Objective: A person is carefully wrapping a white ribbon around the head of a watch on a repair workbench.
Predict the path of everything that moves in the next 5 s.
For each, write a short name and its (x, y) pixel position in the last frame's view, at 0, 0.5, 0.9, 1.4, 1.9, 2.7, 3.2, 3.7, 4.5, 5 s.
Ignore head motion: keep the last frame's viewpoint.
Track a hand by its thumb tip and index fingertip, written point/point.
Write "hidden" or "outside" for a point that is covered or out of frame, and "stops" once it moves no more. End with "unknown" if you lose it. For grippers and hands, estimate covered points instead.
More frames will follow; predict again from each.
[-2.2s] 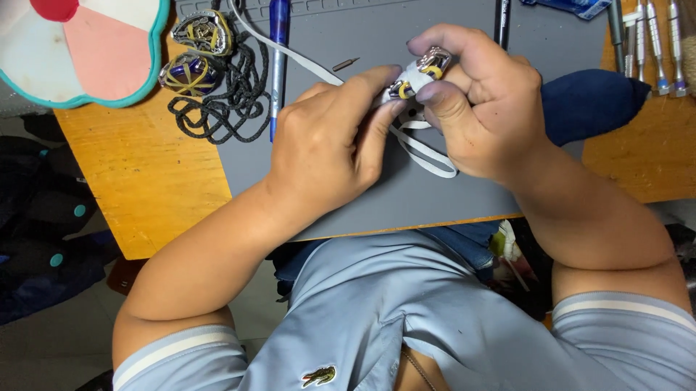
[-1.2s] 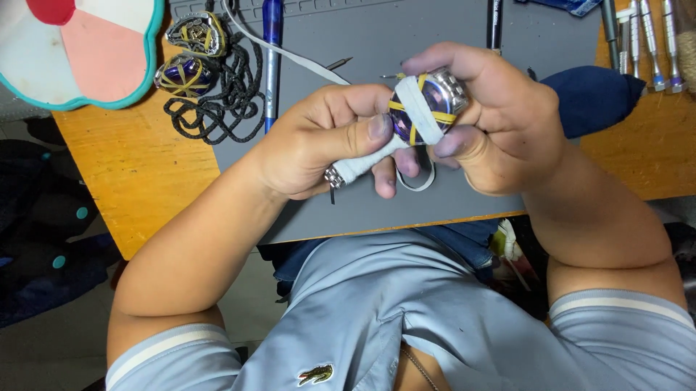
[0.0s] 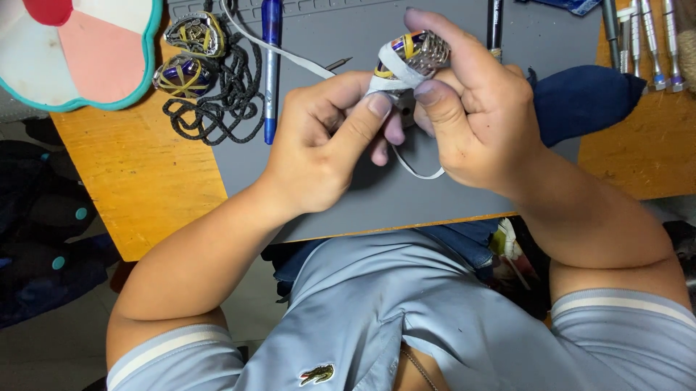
metal watch with yellow rubber bands: (403, 65) (420, 71) (416, 63) (417, 73) (412, 65) (413, 62) (405, 69) (411, 61) (423, 73) (414, 79)
white ribbon: (402, 72) (414, 75) (409, 68) (422, 68) (417, 56) (416, 60) (401, 78) (408, 69) (420, 78) (420, 74)
left hand: (384, 100)/(407, 107) (394, 100)/(392, 130) (391, 102)/(375, 76) (405, 115)/(401, 102) (388, 101)/(403, 120) (378, 91)/(404, 64) (398, 120)/(399, 87) (388, 105)/(417, 108) (400, 113)/(399, 90) (398, 105)/(408, 115)
right hand: (427, 85)/(418, 17) (429, 89)/(412, 35) (428, 77)/(418, 23) (439, 86)/outside (442, 80)/outside (446, 82)/(448, 3) (433, 93)/(436, 18) (439, 83)/(440, 8) (437, 94)/(443, 16) (433, 88)/outside

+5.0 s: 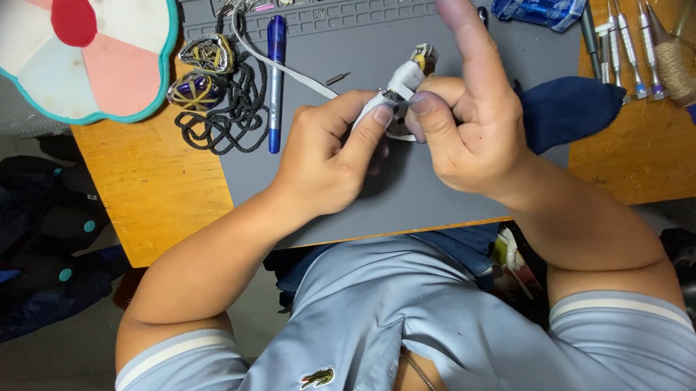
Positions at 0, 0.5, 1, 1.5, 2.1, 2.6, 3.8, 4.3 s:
metal watch with yellow rubber bands: (400, 87) (386, 66) (414, 111) (404, 92) (385, 80) (381, 76) (393, 96) (397, 108)
white ribbon: (405, 83) (392, 72) (417, 110) (406, 93) (395, 90) (390, 88) (378, 101) (387, 122)
left hand: (385, 110)/(396, 120) (364, 95)/(392, 116) (378, 133)/(405, 169) (400, 130)/(388, 72) (377, 107)/(368, 63) (379, 103)/(366, 64) (387, 114)/(392, 100) (376, 116)/(372, 142)
right hand: (417, 95)/(453, 6) (419, 96)/(449, 7) (436, 131)/(427, 65) (422, 108)/(424, 50) (414, 122)/(406, 65) (411, 121)/(414, 57) (406, 108)/(397, 86) (420, 123)/(404, 74)

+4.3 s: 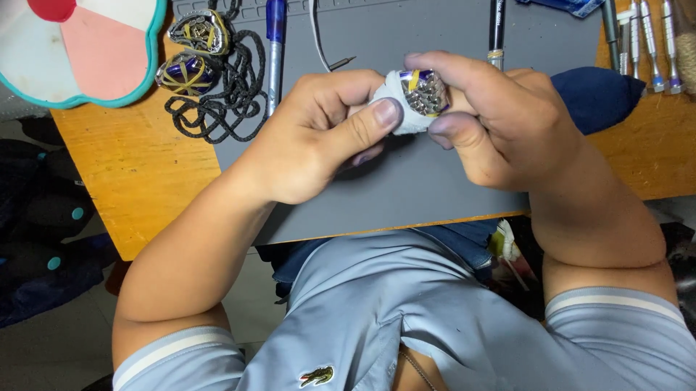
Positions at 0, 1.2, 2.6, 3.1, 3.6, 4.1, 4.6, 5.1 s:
metal watch with yellow rubber bands: (412, 99) (427, 102) (403, 95) (407, 89) (391, 71) (396, 78) (402, 96) (409, 82)
white ribbon: (400, 114) (416, 110) (397, 99) (404, 92) (391, 79) (396, 83) (399, 98) (411, 99)
left hand: (392, 109)/(384, 136) (417, 126)/(415, 80) (402, 124)/(405, 102) (381, 106)/(406, 102) (368, 84)/(390, 89) (374, 78)/(389, 108) (428, 128)/(426, 72) (390, 96)/(412, 101)
right hand: (436, 115)/(419, 61) (448, 100)/(434, 67) (436, 110)/(402, 67) (431, 104)/(403, 43) (415, 113)/(393, 36) (412, 105)/(412, 15) (427, 101)/(413, 66) (438, 98)/(421, 52)

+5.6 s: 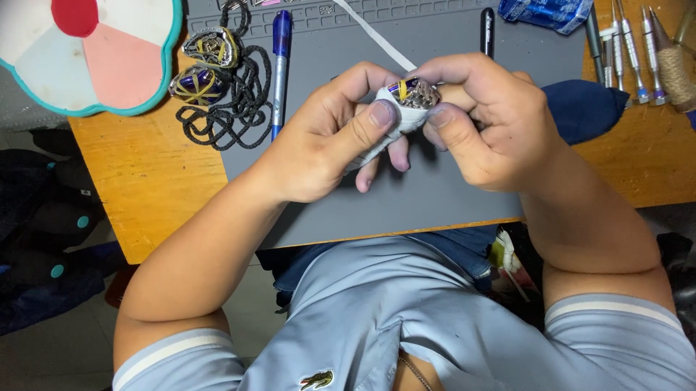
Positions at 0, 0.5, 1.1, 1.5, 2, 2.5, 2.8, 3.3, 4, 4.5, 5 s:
metal watch with yellow rubber bands: (403, 104) (399, 75) (408, 76) (403, 64) (430, 113) (405, 66) (387, 55) (396, 85) (389, 70) (391, 77) (405, 143)
white ribbon: (405, 117) (413, 84) (410, 72) (431, 67) (441, 63) (408, 66) (410, 76) (407, 101) (403, 94) (395, 92) (400, 146)
left hand: (390, 112)/(405, 108) (379, 104)/(398, 102) (390, 113)/(388, 42) (381, 100)/(393, 44) (399, 133)/(413, 108) (380, 103)/(369, 59) (369, 94)/(361, 43) (392, 121)/(397, 107) (376, 86)/(391, 89) (371, 95)/(387, 100) (384, 148)/(393, 166)
right hand: (435, 104)/(421, 75) (454, 82)/(437, 38) (456, 95)/(444, 12) (485, 69)/(465, 87) (494, 16)/(473, 34) (412, 124)/(401, 98) (437, 112)/(433, 137) (436, 116)/(436, 139) (441, 117)/(477, 144) (430, 118)/(472, 140) (421, 153)/(430, 144)

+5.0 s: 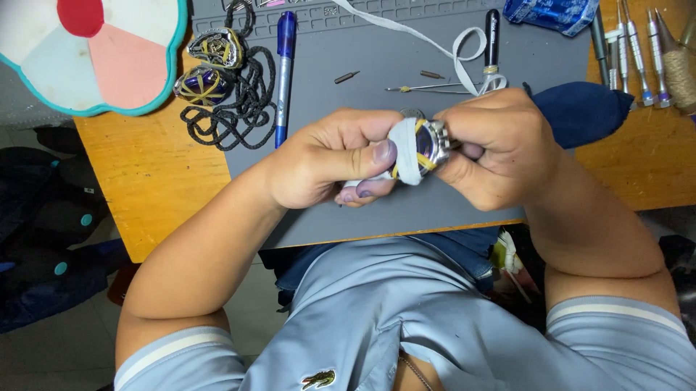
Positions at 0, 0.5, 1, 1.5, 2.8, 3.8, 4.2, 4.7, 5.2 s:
metal watch with yellow rubber bands: (411, 150) (422, 115) (403, 104) (421, 112) (392, 97) (406, 100) (406, 105) (409, 124) (412, 108)
white ribbon: (406, 152) (409, 126) (403, 117) (413, 122) (398, 105) (395, 104) (404, 117) (412, 136) (409, 116)
left hand: (390, 155)/(399, 172) (401, 125)/(408, 93) (386, 105)/(394, 102) (398, 118)/(409, 94) (382, 95)/(405, 89) (406, 129)/(407, 94) (390, 113)/(408, 134) (398, 121)/(407, 129) (399, 125)/(396, 81)
right hand: (426, 159)/(436, 149) (424, 125)/(422, 103) (429, 112)/(416, 104) (426, 135)/(414, 83) (413, 112)/(396, 57) (422, 113)/(411, 70) (431, 108)/(408, 81) (431, 128)/(399, 92) (435, 110)/(408, 69)

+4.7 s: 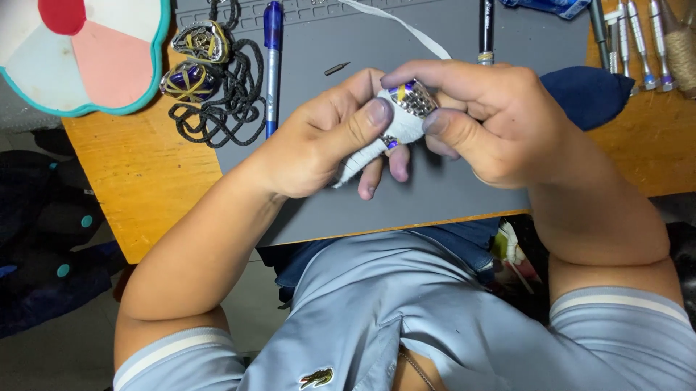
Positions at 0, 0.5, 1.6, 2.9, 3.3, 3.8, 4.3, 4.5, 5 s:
metal watch with yellow rubber bands: (399, 115) (402, 98) (393, 93) (387, 101) (395, 92) (399, 98) (397, 159) (399, 147) (406, 110)
white ribbon: (402, 127) (400, 107) (386, 102) (394, 99) (385, 97) (401, 111) (393, 171) (398, 158) (398, 117)
left hand: (385, 112)/(398, 120) (391, 117)/(385, 71) (384, 118)/(390, 106) (368, 77)/(394, 83) (402, 121)/(401, 82) (382, 103)/(395, 143) (377, 145)/(375, 189) (384, 125)/(392, 179) (401, 130)/(404, 84)
right hand: (421, 119)/(388, 82) (426, 100)/(397, 58) (410, 101)/(390, 66) (407, 106)/(392, 43) (401, 108)/(404, 57) (421, 99)/(410, 72) (419, 174)/(391, 116) (434, 165)/(402, 109) (428, 111)/(417, 81)

